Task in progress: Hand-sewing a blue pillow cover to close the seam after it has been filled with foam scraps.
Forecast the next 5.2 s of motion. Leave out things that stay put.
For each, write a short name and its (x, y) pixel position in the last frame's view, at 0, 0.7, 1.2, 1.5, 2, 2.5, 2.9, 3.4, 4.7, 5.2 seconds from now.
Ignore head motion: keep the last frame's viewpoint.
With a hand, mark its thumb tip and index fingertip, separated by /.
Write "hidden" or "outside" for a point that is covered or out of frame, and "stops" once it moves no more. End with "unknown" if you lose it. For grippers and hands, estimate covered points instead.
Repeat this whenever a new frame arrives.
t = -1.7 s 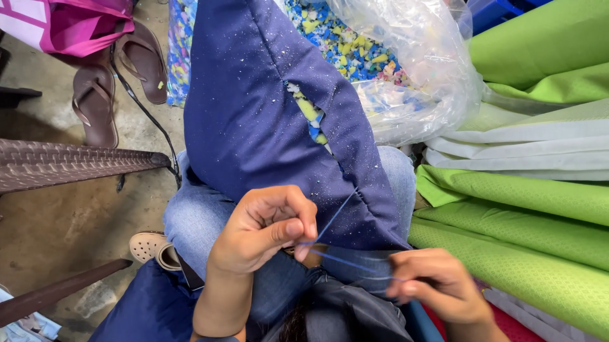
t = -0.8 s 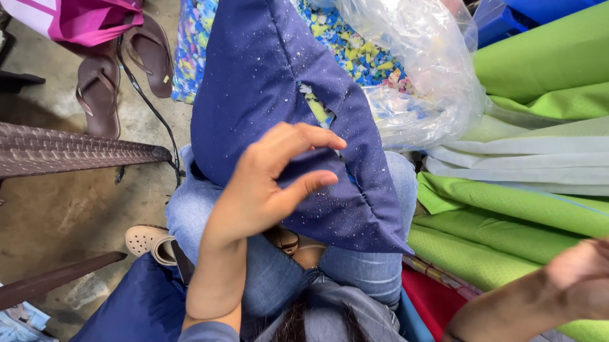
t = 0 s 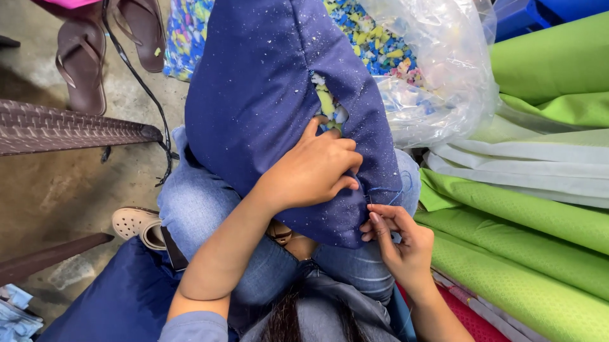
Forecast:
sewing needle with blue thread: (369, 202) (364, 199) (362, 196) (360, 194) (365, 195) (366, 195) (366, 190) (366, 185) (286, 88) (88, 11)
left hand: (357, 186)/(346, 176) (364, 177)/(352, 175) (366, 179)/(354, 177) (366, 180)/(355, 177) (359, 174)/(356, 169) (360, 176)/(355, 172) (364, 179)/(355, 175) (362, 189)/(363, 181) (295, 83)/(291, 92) (48, 26)/(64, 31)
right hand: (374, 217)/(369, 211) (367, 213)/(367, 207) (367, 212)/(364, 206) (365, 207)/(363, 203) (367, 201)/(366, 203) (369, 199)/(368, 203) (369, 195)/(368, 200) (367, 191)/(367, 196) (391, 270)/(409, 272) (393, 268)/(407, 272)

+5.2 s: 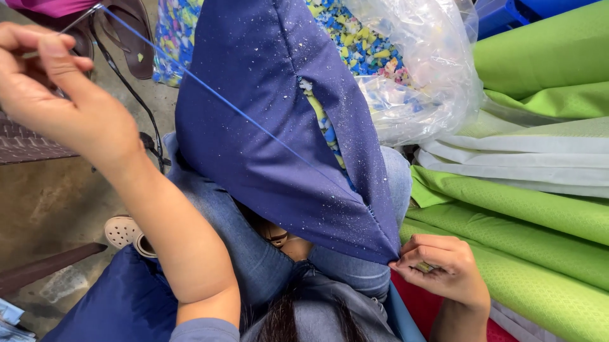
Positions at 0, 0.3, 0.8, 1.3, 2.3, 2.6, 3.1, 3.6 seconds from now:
navy blue stuffed pillow: (284, 119) (283, 117) (285, 118) (285, 119) (286, 121) (299, 137) stops
sewing needle with blue thread: (78, 21) (64, 47) (320, 174) (330, 163) (323, 135) (316, 220) (301, 230) (469, 255)
left hand: (38, 37)/(54, 42) (45, 48)/(42, 51) (321, 187)/(317, 185) (338, 169)/(314, 173) (322, 141)/(310, 144) (318, 226)/(310, 230) (299, 232)/(292, 240) (316, 217)/(313, 225)
right hand: (389, 265)/(403, 268) (390, 264)/(408, 264) (396, 264)/(404, 263) (400, 265)/(416, 271) (390, 262)/(401, 262) (375, 280)/(386, 253) (351, 321)/(338, 327) (465, 250)/(467, 248)

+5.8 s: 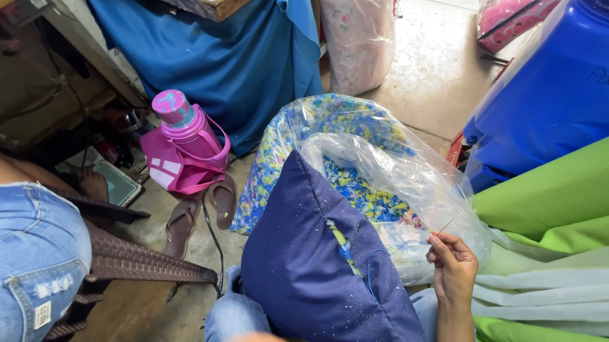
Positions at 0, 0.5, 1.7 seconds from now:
sewing needle with blue thread: (443, 229) (454, 240) (439, 258)
right hand: (432, 240)/(435, 237) (456, 244)/(458, 241) (445, 260)/(448, 258)

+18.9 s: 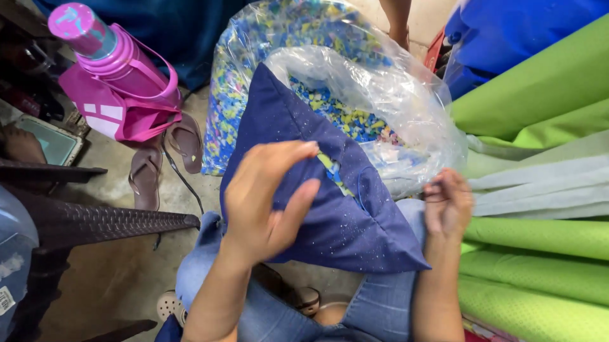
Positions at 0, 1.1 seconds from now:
navy blue stuffed pillow: (312, 181) (299, 171)
sewing needle with blue thread: (438, 177) (378, 233)
left hand: (311, 194)/(306, 166) (352, 191)/(343, 197)
right hand: (448, 178)/(449, 175) (383, 239)/(384, 242)

